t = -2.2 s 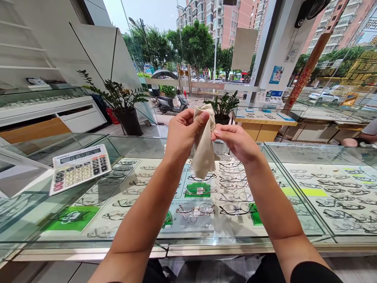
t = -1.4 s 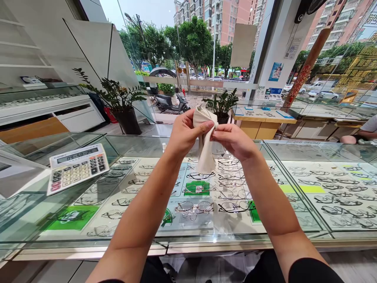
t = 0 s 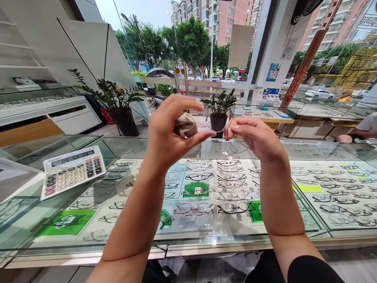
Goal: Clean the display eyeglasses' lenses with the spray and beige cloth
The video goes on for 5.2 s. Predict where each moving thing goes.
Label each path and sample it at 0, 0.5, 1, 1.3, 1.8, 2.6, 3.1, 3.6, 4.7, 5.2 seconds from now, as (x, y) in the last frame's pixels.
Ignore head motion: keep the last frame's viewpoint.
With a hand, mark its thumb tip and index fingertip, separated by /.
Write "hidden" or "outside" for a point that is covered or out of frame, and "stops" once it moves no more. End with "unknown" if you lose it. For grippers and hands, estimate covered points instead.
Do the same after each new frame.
beige cleaning cloth: (186, 126) (193, 130) (161, 115) (159, 116) (152, 116) (165, 117) (170, 114) (172, 115) (171, 115) (174, 115)
thin silver-framed eyeglasses: (226, 126) (226, 128) (205, 104) (206, 105) (209, 104) (208, 106) (211, 103) (210, 103) (201, 106) (209, 104)
left hand: (217, 134)/(200, 119) (219, 143)/(211, 113) (196, 117)/(172, 90) (195, 115)/(173, 94) (192, 113)/(174, 95) (196, 113)/(179, 97) (199, 111)/(184, 93) (199, 108)/(182, 92) (195, 111)/(182, 93) (197, 112)/(181, 96)
right hand: (230, 127)/(232, 138) (229, 129)/(232, 145) (228, 126)/(240, 101) (227, 123)/(238, 98) (233, 115)/(244, 95) (227, 115)/(235, 96) (230, 113)/(238, 89) (230, 114)/(236, 87) unknown

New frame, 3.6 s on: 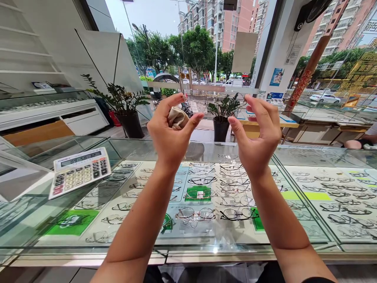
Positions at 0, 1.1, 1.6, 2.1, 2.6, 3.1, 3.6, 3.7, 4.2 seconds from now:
beige cleaning cloth: (178, 119) (176, 119) (180, 119) (174, 120) (172, 122) (181, 119) (161, 209) (156, 230) outside
thin silver-framed eyeglasses: (215, 108) (206, 110) (214, 108) (213, 105) (214, 110) (219, 115) (215, 177) (215, 208) outside
left hand: (204, 112)/(188, 96) (200, 115)/(188, 97) (202, 116)/(186, 100) (203, 117)/(184, 99) (204, 119)/(185, 100) (209, 124)/(192, 109) unknown

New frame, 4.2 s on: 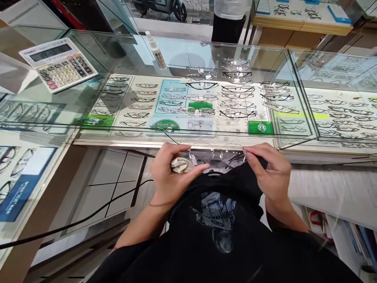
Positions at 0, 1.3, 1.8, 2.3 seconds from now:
beige cleaning cloth: (180, 165) (193, 162) (200, 150) (187, 139)
thin silver-framed eyeglasses: (217, 154) (228, 156) (243, 139) (234, 124)
left hand: (208, 162)/(190, 149) (219, 163)/(203, 148) (230, 147)/(211, 125) (222, 137)/(200, 112)
right hand: (247, 155)/(242, 150) (255, 158)/(255, 154) (284, 141)/(283, 140) (272, 121)/(272, 121)

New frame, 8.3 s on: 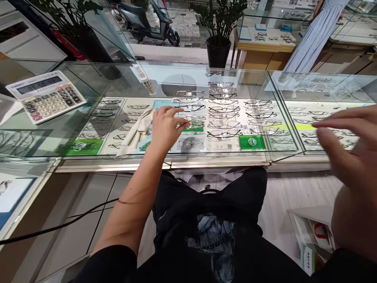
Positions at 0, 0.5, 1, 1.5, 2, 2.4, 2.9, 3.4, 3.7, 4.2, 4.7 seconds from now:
thin rose-gold eyeglasses: hidden (266, 126) (242, 106) (207, 77) (203, 80) (205, 78) (209, 80) (209, 85) (213, 74) (217, 76) (226, 68)
left hand: (188, 122)/(189, 123) (182, 101)/(178, 102) (168, 49)/(166, 46) (200, 70)/(201, 80) (206, 76)/(205, 84) (207, 82)/(205, 84) (210, 84)/(207, 87) (183, 69)/(187, 70) (183, 63)/(179, 54) (213, 90)/(215, 90) (203, 82)/(208, 82)

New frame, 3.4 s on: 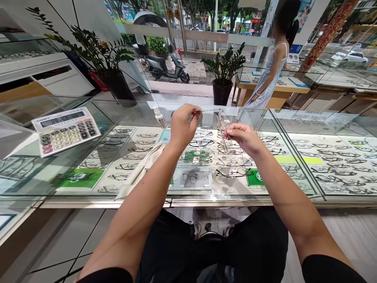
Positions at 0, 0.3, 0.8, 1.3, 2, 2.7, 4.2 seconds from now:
thin rose-gold eyeglasses: (223, 128) (228, 120) (231, 121) (240, 115) (244, 114) (235, 116) (224, 127)
small white spray bottle: (159, 117) (159, 117) (159, 117) (159, 117) (158, 117) (203, 124) (208, 125)
left hand: (200, 114)/(203, 114) (202, 111)/(198, 104) (226, 132)/(228, 131) (217, 125)/(221, 124) (166, 116)/(146, 108) (196, 103)/(206, 125) (216, 120)/(211, 131)
right hand: (226, 132)/(228, 134) (233, 124)/(235, 126) (238, 120)/(237, 122) (243, 116)/(241, 117) (254, 111)/(253, 113) (242, 119)/(242, 122) (223, 135)/(223, 138)

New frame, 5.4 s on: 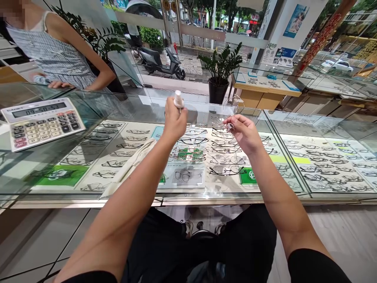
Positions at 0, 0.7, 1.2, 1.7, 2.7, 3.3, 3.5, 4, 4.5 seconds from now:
beige cleaning cloth: (130, 165) (130, 165) (130, 165) (154, 143) (217, 121) (226, 126) (228, 127) (230, 127) (231, 131)
thin rose-gold eyeglasses: (227, 120) (234, 118) (247, 108) (248, 110) (236, 113) (239, 106) (240, 107) (239, 107) (232, 110)
small white spray bottle: (178, 103) (166, 115) stops
left hand: (188, 108)/(183, 104) (173, 120)/(167, 115) (154, 114)/(147, 102) (143, 148)/(137, 146) (214, 117)/(204, 120) (222, 129)/(217, 127) (223, 129)/(221, 122) (220, 122)/(222, 130) (233, 132)/(222, 134)
right hand: (230, 118)/(230, 121) (238, 115)/(236, 118) (249, 109)/(243, 113) (252, 108)/(245, 113) (239, 113)/(236, 117) (238, 112)/(236, 117) (238, 113)/(236, 116) (236, 115)/(235, 118) (230, 121)/(229, 123)

